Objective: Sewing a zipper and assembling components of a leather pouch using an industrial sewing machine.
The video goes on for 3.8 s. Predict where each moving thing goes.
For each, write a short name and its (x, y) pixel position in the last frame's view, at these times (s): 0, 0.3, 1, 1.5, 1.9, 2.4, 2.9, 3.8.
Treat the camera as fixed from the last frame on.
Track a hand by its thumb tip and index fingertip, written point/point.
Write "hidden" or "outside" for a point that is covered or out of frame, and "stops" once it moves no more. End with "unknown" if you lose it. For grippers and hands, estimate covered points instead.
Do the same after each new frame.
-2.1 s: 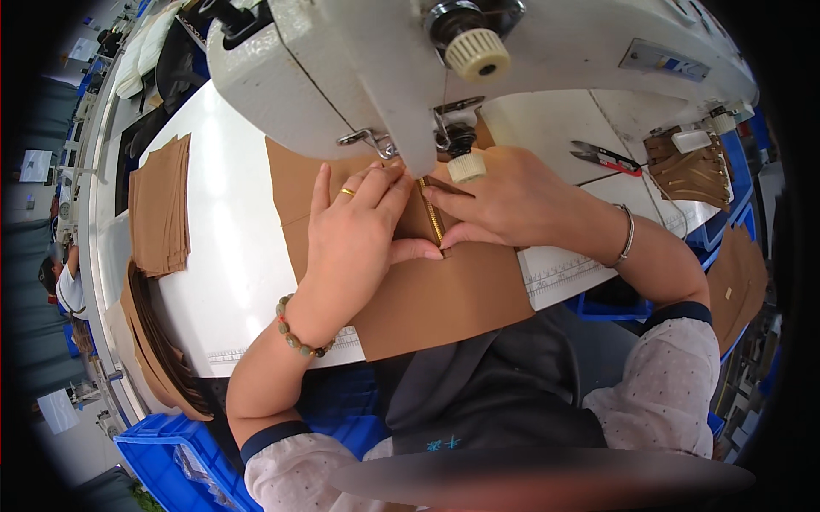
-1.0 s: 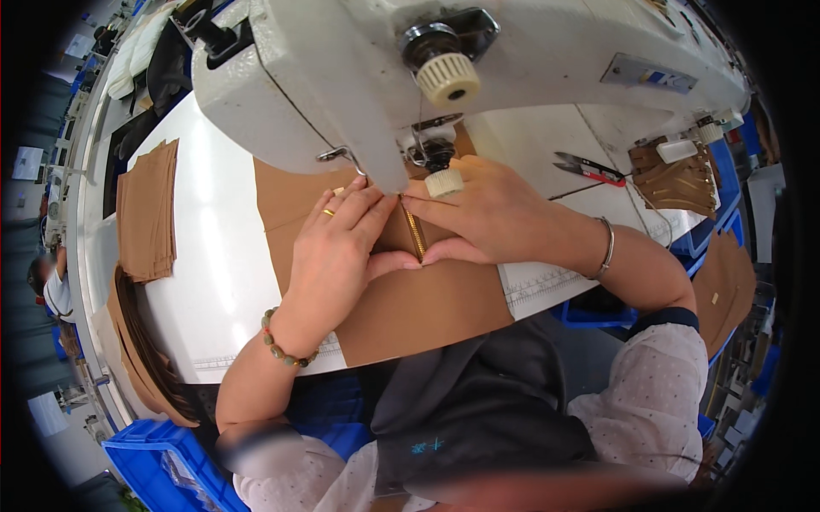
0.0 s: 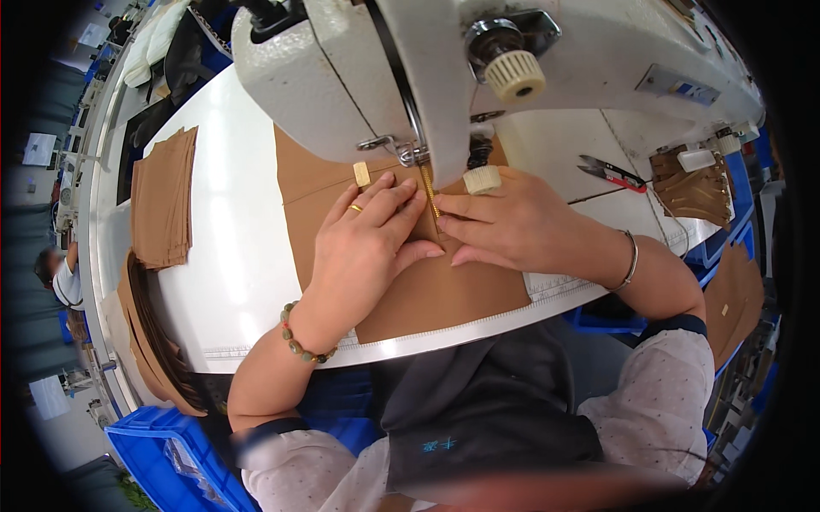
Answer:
brown leather panel with gold zipper: (423, 224) (422, 205) (376, 180) (404, 186) (406, 189) (435, 205) (433, 200) (432, 210)
left hand: (432, 250)/(416, 195) (426, 230)/(412, 178) (404, 218)/(406, 202) (417, 256)/(431, 206) (411, 258)/(432, 211) (405, 266)/(430, 215) (434, 277)/(432, 216) (451, 258)/(418, 195)
right hand: (464, 264)/(446, 225) (460, 252)/(441, 206) (465, 292)/(464, 275) (467, 247)/(454, 236) (469, 262)/(454, 248) (474, 265)/(468, 259) (488, 301)/(489, 290) (475, 185)/(461, 176)

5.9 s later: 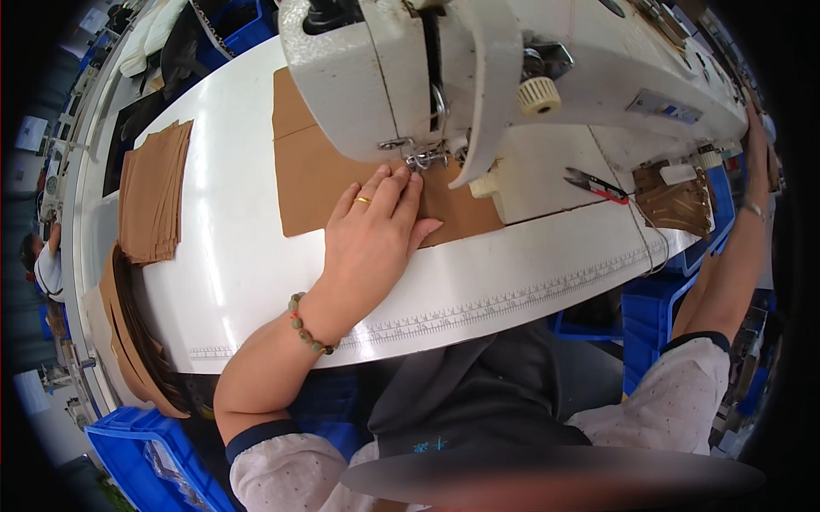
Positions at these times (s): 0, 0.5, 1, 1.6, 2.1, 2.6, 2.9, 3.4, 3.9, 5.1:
brown leather panel with gold zipper: (365, 173) (360, 177) (425, 205) (381, 196) (487, 183) (488, 177) (493, 178) (494, 178) (544, 190) (438, 203)
red and black thread snips: (598, 186) (598, 186) (598, 186) (587, 183) (614, 206) (636, 228) stops
left hand: (431, 221)/(418, 173) (429, 223)/(411, 178) (423, 221)/(403, 190) (479, 225)/(455, 170) (426, 248)/(418, 211) (418, 237)/(425, 205) (414, 229)/(434, 183) (428, 208)/(448, 170) (445, 221)/(478, 183) (370, 239)/(393, 208)

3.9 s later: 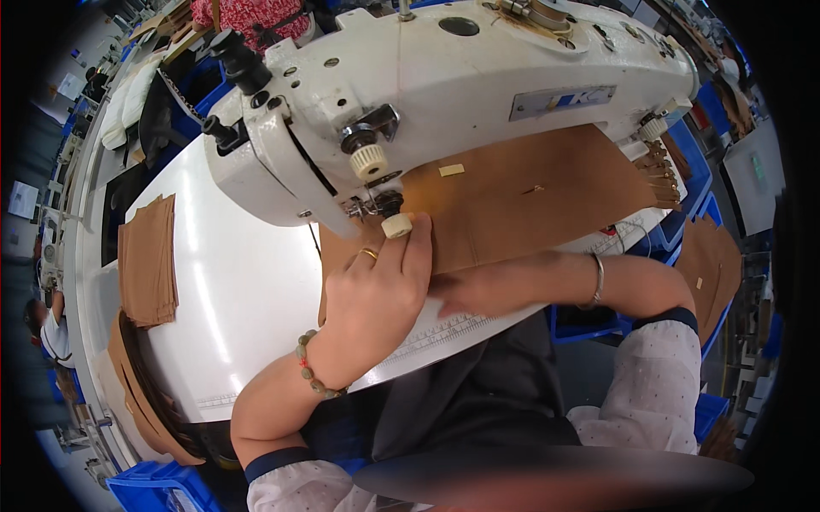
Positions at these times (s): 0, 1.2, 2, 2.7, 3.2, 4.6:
brown leather panel with gold zipper: (480, 211) (390, 243) (390, 227) (386, 230) (390, 234) (405, 221)
left hand: (395, 258)/(417, 219) (335, 284)/(350, 254) (347, 212)/(341, 182) (307, 204)/(293, 170) (375, 272)/(367, 236) (390, 260)/(372, 219)
right hand: (433, 316)/(422, 288) (419, 256)/(405, 239) (418, 237)/(399, 223) (412, 291)/(395, 237) (422, 295)/(397, 223) (714, 69)/(701, 60)

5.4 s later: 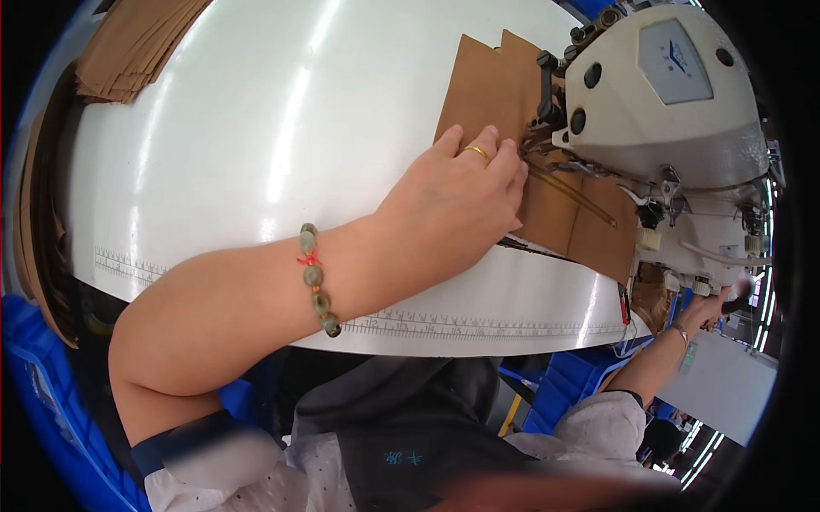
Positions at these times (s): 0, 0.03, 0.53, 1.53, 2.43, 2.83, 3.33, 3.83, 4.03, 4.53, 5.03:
brown leather panel with gold zipper: (545, 192) (545, 192) (539, 194) (541, 193) (576, 188) (577, 185) (577, 183) (607, 204) (566, 222) (494, 284) (498, 287)
left hand: (505, 216)/(513, 163) (505, 216)/(513, 163) (488, 210)/(506, 175) (471, 208)/(492, 172) (475, 205)/(485, 169) (474, 198)/(485, 164) (473, 195)/(493, 162) (474, 188)/(480, 165) (472, 197)/(484, 170) (460, 240)/(475, 173) (458, 255)/(485, 173)
right hand: (723, 282)/(721, 274) (722, 283)/(721, 274) (653, 290)/(660, 271) (519, 213)/(539, 175) (493, 231)/(517, 180) (492, 227)/(515, 174) (491, 223)/(515, 169) (523, 204)/(543, 167) (520, 245)/(535, 215) (483, 260)/(504, 199) (482, 267)/(507, 205)

